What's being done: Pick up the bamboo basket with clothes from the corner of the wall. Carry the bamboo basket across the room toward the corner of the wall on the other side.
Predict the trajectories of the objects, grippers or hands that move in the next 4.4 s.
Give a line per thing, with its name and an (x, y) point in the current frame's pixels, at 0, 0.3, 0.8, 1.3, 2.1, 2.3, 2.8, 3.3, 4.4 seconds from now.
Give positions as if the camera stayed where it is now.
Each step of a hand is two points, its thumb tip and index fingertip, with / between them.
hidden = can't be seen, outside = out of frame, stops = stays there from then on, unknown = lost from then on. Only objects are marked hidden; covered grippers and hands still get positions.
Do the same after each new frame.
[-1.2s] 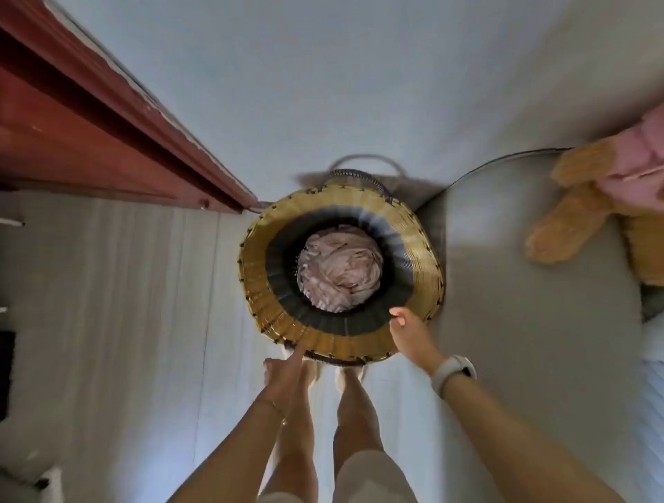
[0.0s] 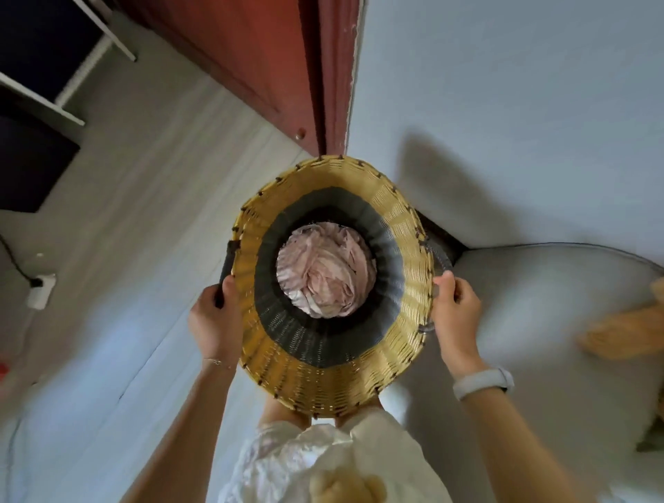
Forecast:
woven bamboo basket with pink clothes: (330, 280) (240, 341) outside outside outside outside outside outside outside
left hand: (228, 277)/(235, 307) (128, 363)/(148, 386) outside outside outside outside outside outside outside
right hand: (447, 270)/(431, 281) (365, 297)/(362, 325) (28, 476)/(76, 476) outside outside outside outside outside outside

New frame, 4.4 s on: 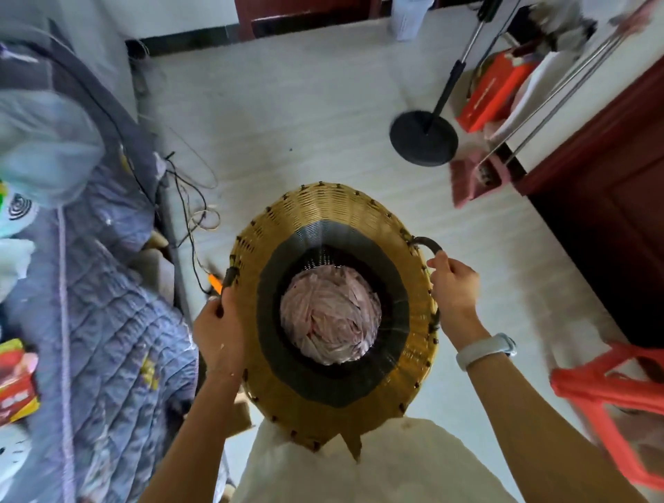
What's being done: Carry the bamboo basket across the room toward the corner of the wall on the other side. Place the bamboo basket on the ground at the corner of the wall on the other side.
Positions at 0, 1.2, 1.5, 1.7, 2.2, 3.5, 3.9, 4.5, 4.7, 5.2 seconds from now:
woven bamboo basket with pink clothes: (332, 315) outside outside outside outside outside outside outside outside outside
left hand: (225, 284)/(234, 316) outside/(156, 4) outside outside outside outside outside outside outside outside
right hand: (440, 246)/(431, 266) outside outside outside outside outside outside outside outside outside

